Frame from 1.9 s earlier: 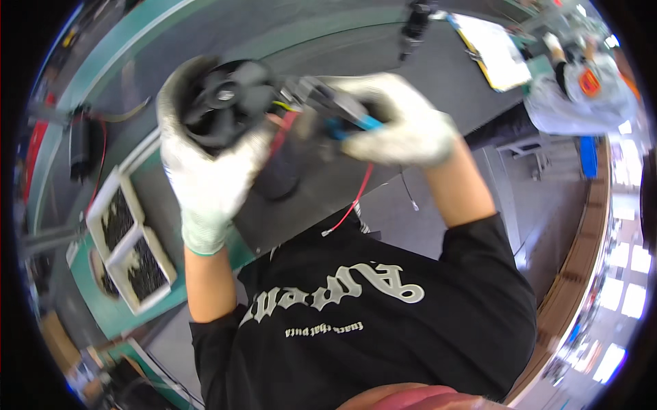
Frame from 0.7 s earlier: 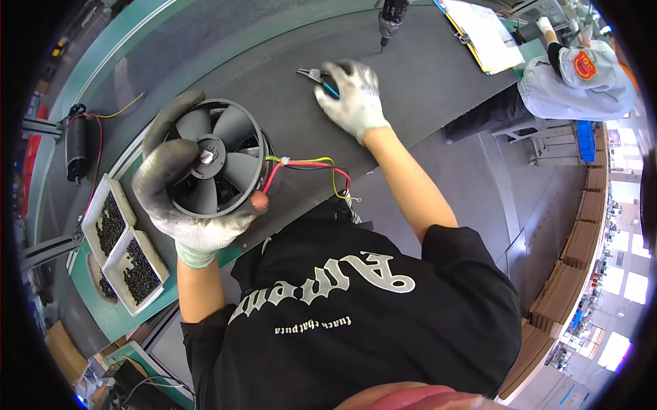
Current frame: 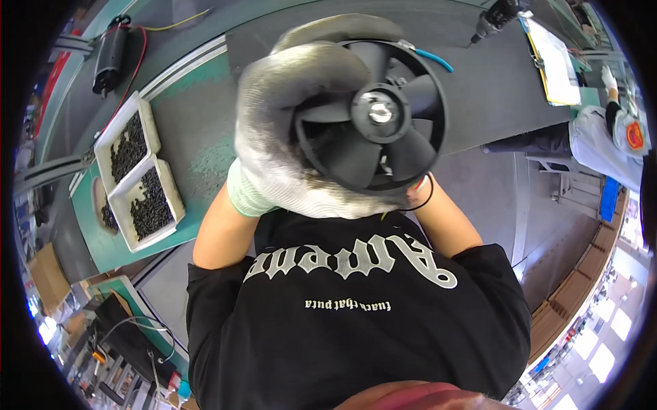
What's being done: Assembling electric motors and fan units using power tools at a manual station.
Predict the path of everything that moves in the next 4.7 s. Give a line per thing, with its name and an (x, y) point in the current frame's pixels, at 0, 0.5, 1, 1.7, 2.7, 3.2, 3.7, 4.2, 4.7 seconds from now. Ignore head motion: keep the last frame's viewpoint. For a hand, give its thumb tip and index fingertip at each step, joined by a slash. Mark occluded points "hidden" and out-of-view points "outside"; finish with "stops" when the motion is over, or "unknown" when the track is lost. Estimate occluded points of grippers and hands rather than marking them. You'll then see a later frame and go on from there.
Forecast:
grey electric motor with black fan and wires: (370, 123) (355, 66) outside outside hidden hidden hidden hidden hidden
grey electric motor with black fan and wires: (111, 56) (111, 56) (111, 56) (122, 45) (271, 37) (278, 45) stops
black pneumatic screwdriver: (497, 17) (497, 17) (497, 17) (497, 17) (497, 17) (502, 10) (508, 27) (491, 56) (443, 81)
left hand: (387, 203)/(361, 67) (377, 120)/(280, 6) (238, 202)/(226, 190) (235, 200)/(219, 191) (382, 200)/(375, 169) (112, 173)/(105, 166) (113, 166)/(105, 153) (102, 169)/(97, 160) (278, 129)/(306, 114)
right hand: (341, 184)/(328, 108) (348, 92)/(340, 49) outside (126, 56)/(142, 47) (275, 117)/(290, 112) (509, 7)/(532, 5) (503, 14)/outside (488, 49)/(481, 16) (529, 87)/(514, 30)

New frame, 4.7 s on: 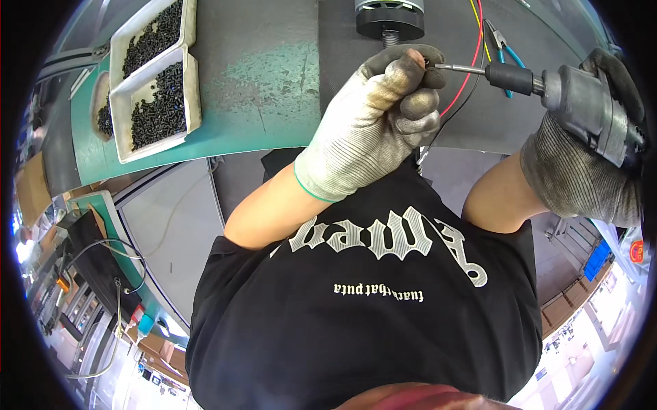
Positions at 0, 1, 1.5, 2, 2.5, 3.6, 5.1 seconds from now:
grey electric motor with black fan and wires: (390, 10) (393, 13) (397, 11) outside outside outside (418, 5)
black pneumatic screwdriver: (585, 108) (527, 38) (508, 27) (559, 54) (553, 65) (565, 77) (516, 27)
left hand: (404, 54)/(436, 55) (386, 45)/(410, 52) (392, 45)/(420, 62) (412, 59)/(407, 67) (131, 101)/(133, 97) (419, 70)/(426, 52) (421, 68)/(422, 69)

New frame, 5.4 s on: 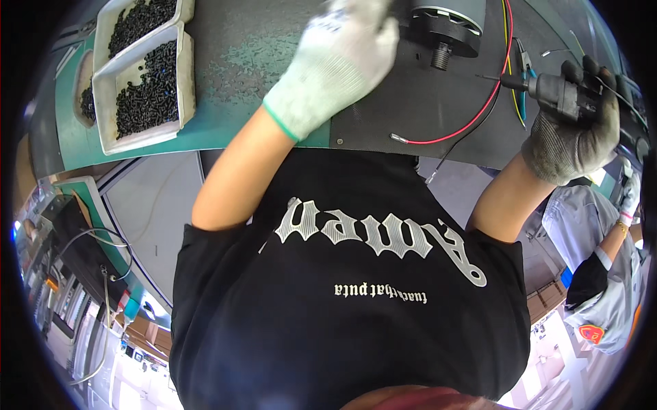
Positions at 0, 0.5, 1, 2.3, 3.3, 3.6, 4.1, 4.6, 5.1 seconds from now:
grey electric motor with black fan and wires: (450, 15) (450, 15) (450, 15) (471, 32) outside stops
black pneumatic screwdriver: (575, 100) (597, 159) (602, 192) (593, 107) (603, 109) (622, 114) stops
left hand: (398, 18)/outside (416, 60)/(416, 43) (465, 94)/(477, 87) (460, 67)/(475, 86) (440, 114)/(414, 97) (86, 101)/(80, 106) (94, 70)/(89, 74) (81, 79)/(78, 77) (80, 81)/(79, 76)
right hand: (607, 101)/(595, 64) (599, 91)/(590, 68) (629, 161)/(625, 119) (600, 100)/(591, 68) (570, 85)/(592, 95) (532, 93)/(540, 73) (523, 91)/(538, 76) (518, 94)/(535, 71) (517, 92)/(536, 71)

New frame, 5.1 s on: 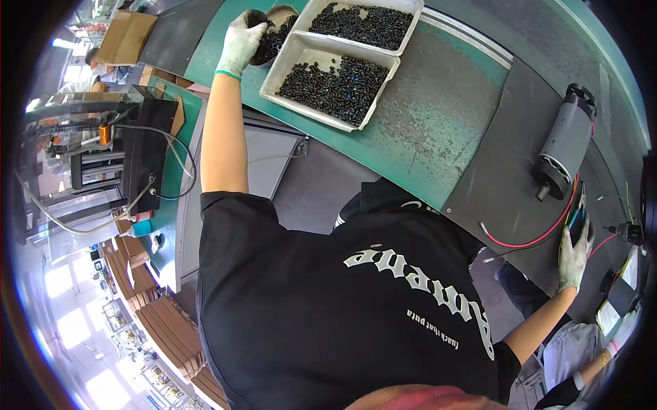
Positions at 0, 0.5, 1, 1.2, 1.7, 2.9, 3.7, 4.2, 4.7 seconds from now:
grey electric motor with black fan and wires: (566, 139) (566, 139) (566, 139) (566, 139) (566, 139) (556, 139) (602, 223) (594, 225) (606, 243)
blue-handled circlip pliers: (579, 212) (586, 216) (601, 239) (598, 241) (611, 266) (607, 151) (633, 287) (630, 281) (622, 282)
left hand: (263, 23)/(262, 19) (254, 19)/(263, 11) (254, 24)/(261, 14) (360, 15)/(368, 16) (583, 214)/(597, 197) (593, 113)/(567, 88) (585, 262)/(626, 226) (581, 252)/(627, 227) (594, 286)/(635, 216)
right hand: (570, 229)/(589, 215) (581, 233)/(594, 217) (590, 248)/(596, 239) (583, 239)/(599, 225) (588, 246)/(612, 216) (594, 142)/(590, 138) unknown

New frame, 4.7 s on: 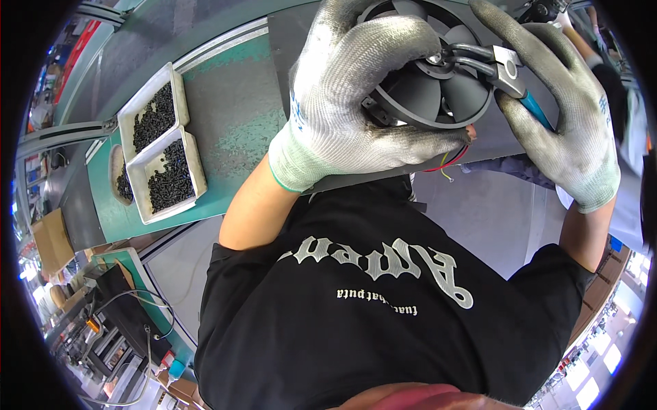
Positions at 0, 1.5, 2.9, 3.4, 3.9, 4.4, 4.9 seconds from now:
grey electric motor with black fan and wires: (426, 72) (404, 30) outside stops
blue-handled circlip pliers: (515, 82) (475, 47) stops
left hand: (472, 132)/outside (399, 106)/(379, 26) (294, 175)/(279, 136) (290, 186)/(276, 145) (269, 180)/(265, 148) (231, 141)/(248, 169) (219, 143)/(240, 176)
right hand: (523, 111)/(496, 29) (389, 39)/(393, 22) (429, 129)/(421, 88) (415, 139)/(409, 98) (392, 131)/(398, 112) (442, 91)/(455, 135) (447, 96)/(461, 142)

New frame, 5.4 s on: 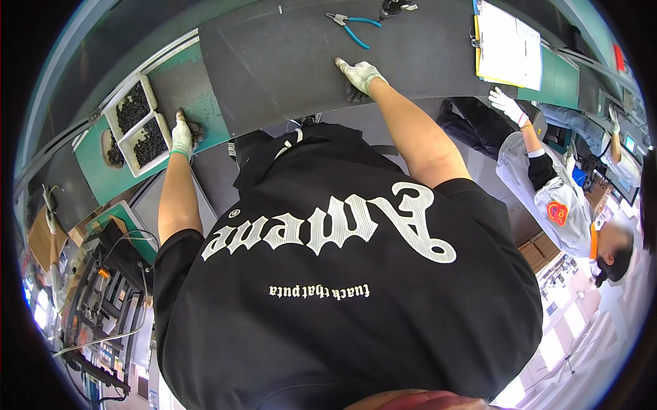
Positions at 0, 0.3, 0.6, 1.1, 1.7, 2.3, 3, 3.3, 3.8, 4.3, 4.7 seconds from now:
left hand: (178, 109)/(195, 128) (181, 107)/(197, 127) (181, 108)/(197, 129) (182, 107)/(199, 129) (184, 108)/(204, 130) (185, 105)/(203, 123) (199, 117)/(213, 124) (198, 124)/(212, 127) (183, 128)/(199, 121) (188, 140)/(205, 130) (187, 144)/(207, 134)
right hand: (336, 58)/(349, 90) (338, 58)/(357, 83) (338, 58)/(357, 83) (344, 60)/(362, 85) (356, 68)/(373, 92) (352, 62)/(367, 92) (359, 69)/(355, 83) (383, 74)/(365, 81) (415, 65)/(397, 57) (380, 89)/(390, 75) (390, 92)/(398, 89)

